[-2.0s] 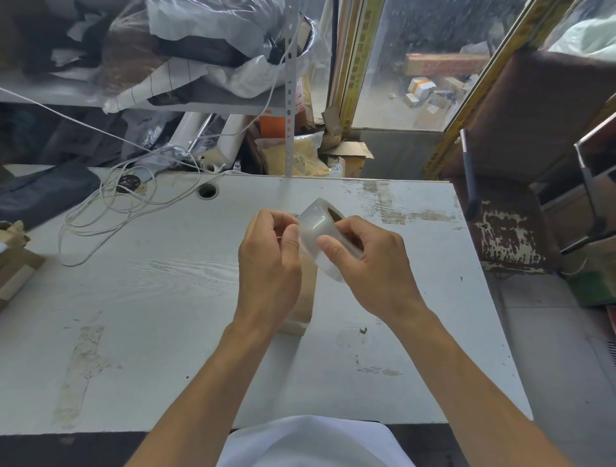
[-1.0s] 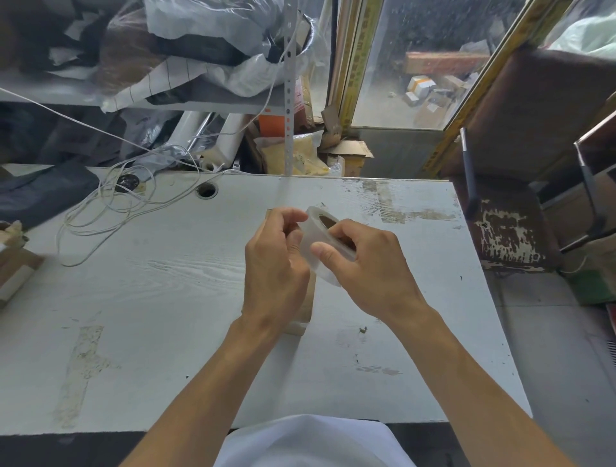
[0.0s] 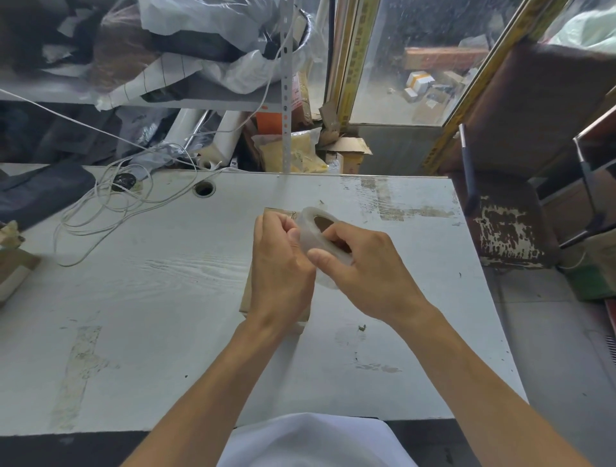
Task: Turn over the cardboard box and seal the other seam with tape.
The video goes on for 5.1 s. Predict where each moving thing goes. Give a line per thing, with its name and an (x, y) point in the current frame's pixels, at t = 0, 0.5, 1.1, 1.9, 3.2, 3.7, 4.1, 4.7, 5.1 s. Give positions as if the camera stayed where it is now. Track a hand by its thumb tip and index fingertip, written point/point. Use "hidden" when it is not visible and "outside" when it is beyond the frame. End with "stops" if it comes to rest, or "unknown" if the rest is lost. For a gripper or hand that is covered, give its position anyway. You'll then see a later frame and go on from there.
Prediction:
clear tape roll: (322, 243) (319, 244) (336, 249) (351, 242) (355, 217) (349, 220) (344, 222) (343, 221) (335, 222)
left hand: (290, 230)/(299, 236) (288, 228)/(293, 232) (318, 241)/(309, 213) (288, 219)/(287, 215) (255, 200)/(256, 192) (251, 204)/(252, 195) (251, 209)/(254, 201) (267, 214)/(269, 207) (314, 226)/(298, 194)
right hand: (310, 248)/(324, 250) (312, 241)/(326, 250) (317, 270)/(332, 225) (327, 254)/(350, 215) (337, 202)/(350, 213) (333, 211)/(345, 218) (327, 211)/(343, 222) (317, 214)/(348, 225) (312, 219)/(340, 225)

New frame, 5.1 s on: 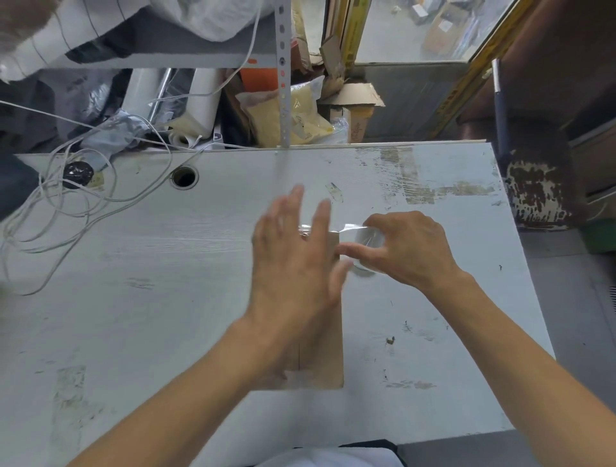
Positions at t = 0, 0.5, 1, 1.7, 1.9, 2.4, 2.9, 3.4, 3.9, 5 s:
clear tape roll: (368, 241) (360, 250) (354, 204) stops
small white oval cutter: hidden hidden hidden (413, 267) (386, 261) (358, 252) (355, 258) (365, 251) (371, 287) hidden
left hand: (343, 257)/(317, 205) (344, 278)/(316, 214) (348, 276)/(317, 212) (353, 277)/(319, 213) (350, 276)/(318, 214) (345, 278)/(314, 215) (344, 276)/(312, 215) (345, 278)/(313, 215) (354, 277)/(317, 210) (286, 253)/(276, 218)
right hand: (339, 244)/(371, 236) (353, 263)/(353, 232) (375, 263)/(371, 244) (414, 261)/(420, 261) (383, 254)/(388, 257) (355, 242)/(362, 245) (352, 247)/(358, 251) (362, 247)/(364, 254) (379, 264)/(379, 266) (328, 252)/(343, 232)

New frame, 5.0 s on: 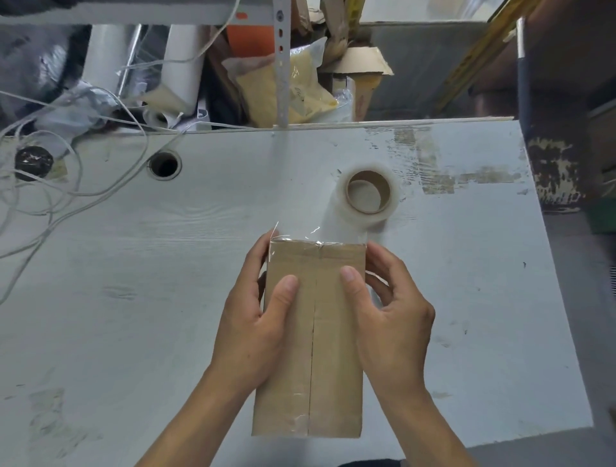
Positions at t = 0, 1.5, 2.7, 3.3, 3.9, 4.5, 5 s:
brown cardboard box: (313, 335) (315, 424) (317, 430) (317, 428) (294, 411) (315, 390) (316, 393)
left hand: (293, 275)/(279, 227) (297, 324)/(282, 342) (316, 342)/(322, 327) (303, 374)/(299, 326) (350, 406)/(293, 282) (309, 451)/(246, 333) (297, 413)/(115, 343)
right hand: (344, 269)/(362, 242) (336, 324)/(358, 311) (327, 341)/(316, 335) (333, 364)/(323, 333) (325, 374)/(333, 324) outside/(424, 346) (346, 461)/(476, 315)

